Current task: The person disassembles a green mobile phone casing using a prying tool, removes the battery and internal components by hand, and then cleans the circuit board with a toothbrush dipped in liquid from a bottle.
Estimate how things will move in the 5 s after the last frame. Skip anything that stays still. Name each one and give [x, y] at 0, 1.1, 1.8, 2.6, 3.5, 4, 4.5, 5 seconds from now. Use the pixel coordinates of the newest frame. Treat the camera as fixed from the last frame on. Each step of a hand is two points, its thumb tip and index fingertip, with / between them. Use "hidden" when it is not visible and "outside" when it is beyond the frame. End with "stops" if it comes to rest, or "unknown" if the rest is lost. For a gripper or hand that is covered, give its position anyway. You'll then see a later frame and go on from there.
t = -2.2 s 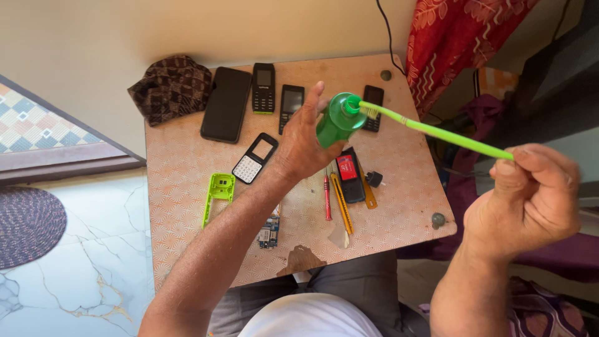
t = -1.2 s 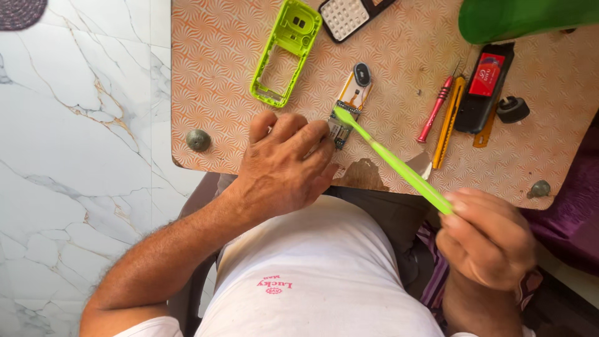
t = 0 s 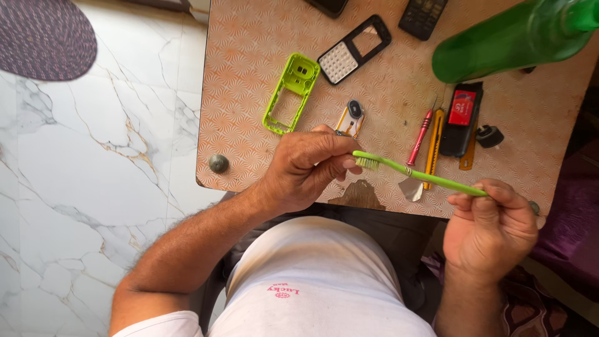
green toothbrush: [421, 175] [467, 148] [415, 158] [430, 155] [415, 179] [427, 166] [390, 153] [388, 145]
phone circuit board with speaker: [349, 126] [349, 126] [349, 126] [353, 114] [369, 119] [352, 111] stops
left hand: [361, 166]/[366, 148] [239, 166]/[330, 151] [334, 128]/[338, 114] [348, 137]/[338, 114] [361, 133]/[374, 117] [338, 102]/[370, 104] [331, 102]/[364, 100] [321, 93]/[377, 105]
right hand: [486, 196]/[488, 193] [504, 190]/[504, 195] [475, 196]/[488, 196] [470, 196]/[480, 197] [469, 201]/[459, 189] [478, 194]/[476, 185] [441, 182]/[448, 175] [441, 174]/[447, 167]

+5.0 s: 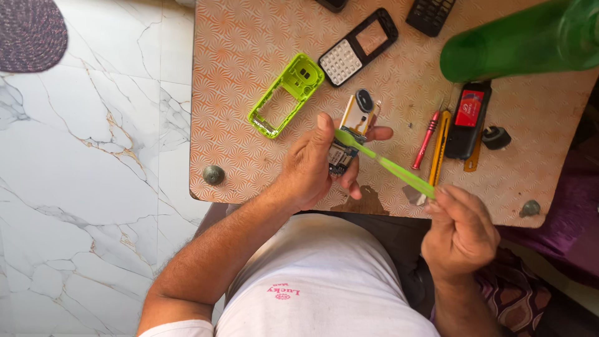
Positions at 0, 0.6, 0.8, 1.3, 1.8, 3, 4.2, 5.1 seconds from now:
green toothbrush: [387, 165] [397, 168] [397, 165] [386, 172] [386, 173] [402, 177] [399, 169] [412, 178]
left hand: [321, 117]/[378, 127] [318, 119]/[371, 125] [317, 119]/[373, 129] [313, 119]/[374, 131] [310, 123]/[372, 128] [301, 119]/[371, 119] [296, 118]/[372, 119] [288, 115]/[373, 117]
right hand: [440, 198]/[446, 192] [447, 194]/[450, 191] [449, 193]/[451, 189] [444, 195]/[445, 191] [446, 196]/[446, 193] [451, 204]/[458, 203] [459, 194]/[461, 195] [475, 201]/[479, 197]

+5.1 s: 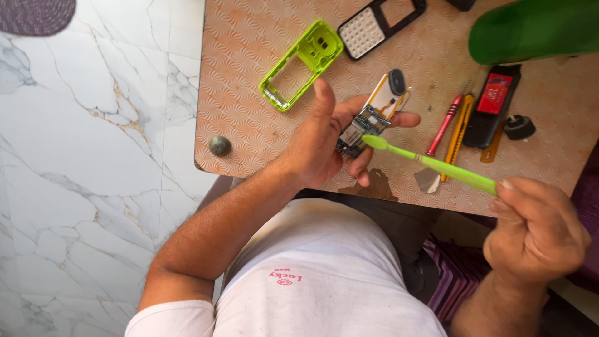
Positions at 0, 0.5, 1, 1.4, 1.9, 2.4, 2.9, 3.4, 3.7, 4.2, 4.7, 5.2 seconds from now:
green toothbrush: [431, 163] [404, 168] [412, 170] [406, 175] [403, 172] [436, 170] [431, 175] [423, 174] [415, 175] [421, 168] [438, 166] [431, 163]
phone circuit board with speaker: [372, 114] [375, 114] [371, 109] [370, 107] [371, 101] [367, 104] [368, 107] [374, 108] [372, 109] [377, 109] [382, 117] [388, 119]
left hand: [314, 80]/[399, 93] [317, 86]/[396, 91] [313, 79]/[396, 88] [354, 98]/[389, 100] [357, 99]/[391, 96] [359, 105]/[390, 98] [363, 105]/[390, 103] [371, 108]/[396, 108] [371, 108]/[394, 110] [343, 96]/[396, 113] [348, 101]/[398, 123] [369, 108]/[408, 124]
right hand: [496, 190]/[500, 187] [473, 195]/[480, 195] [478, 197]/[486, 197] [466, 196]/[475, 198] [469, 194]/[475, 196] [490, 197]/[498, 198] [493, 199]/[499, 202] [486, 199]/[495, 199] [479, 200]/[488, 201] [483, 193]/[488, 196] [504, 192]/[511, 194] [500, 189]/[509, 191]

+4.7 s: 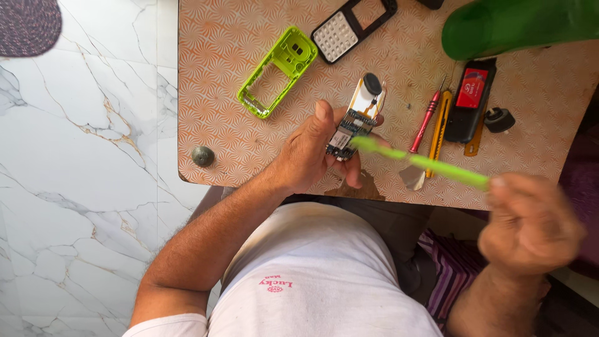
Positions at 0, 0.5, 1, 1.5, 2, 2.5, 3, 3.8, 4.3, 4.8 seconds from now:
green toothbrush: [421, 161] [414, 159] [408, 153] [404, 150] [401, 147] [396, 144] [405, 147] [418, 151] [411, 151] [395, 149]
left hand: [319, 107]/[377, 121] [341, 112]/[386, 122] [354, 154]/[382, 133] [350, 150]/[373, 123] [344, 152]/[366, 120] [343, 154]/[368, 120] [347, 153]/[370, 122] [344, 155]/[367, 115] [344, 155]/[369, 114] [347, 153]/[370, 122]
right hand: [488, 182]/[495, 184] [483, 180]/[492, 181] [478, 173]/[485, 179] [468, 172]/[478, 174] [462, 168]/[471, 172] [457, 165]/[464, 168] [462, 171]/[469, 170] [469, 175]/[477, 176] [467, 174]/[474, 175] [454, 169]/[464, 173]

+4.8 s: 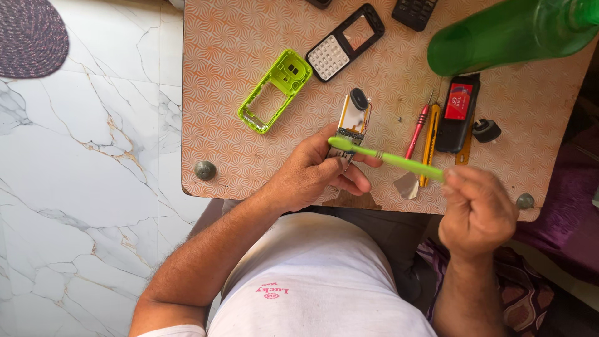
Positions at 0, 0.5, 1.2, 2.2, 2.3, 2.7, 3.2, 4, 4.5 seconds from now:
left hand: [341, 161]/[363, 131] [337, 165]/[361, 132] [339, 163]/[363, 132] [342, 161]/[361, 144] [340, 163]/[359, 134] [336, 166]/[360, 132] [338, 161]/[358, 129] [338, 163]/[360, 134] [338, 163]/[361, 143]

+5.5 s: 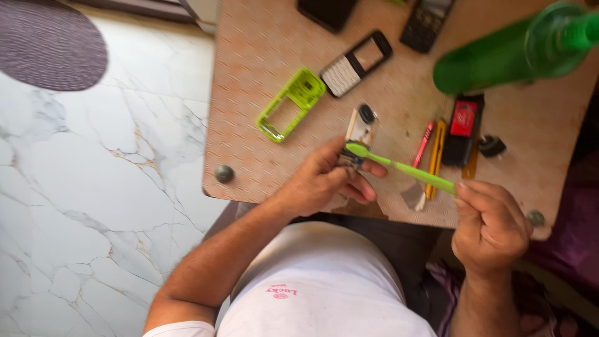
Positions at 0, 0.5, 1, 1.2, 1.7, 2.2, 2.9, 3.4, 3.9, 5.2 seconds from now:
green toothbrush: [402, 168] [415, 172] [412, 175] [408, 173] [417, 169] [457, 168] [408, 177] [407, 174] [424, 169] [409, 170]
right hand: [461, 193]/[466, 192] [464, 191]/[473, 191] [464, 195]/[472, 195] [462, 191]/[470, 194] [465, 195]/[476, 192] [510, 201]/[512, 203] [464, 192]/[469, 194] [463, 191]/[469, 193] [474, 187]/[478, 191] [462, 190]/[467, 193]

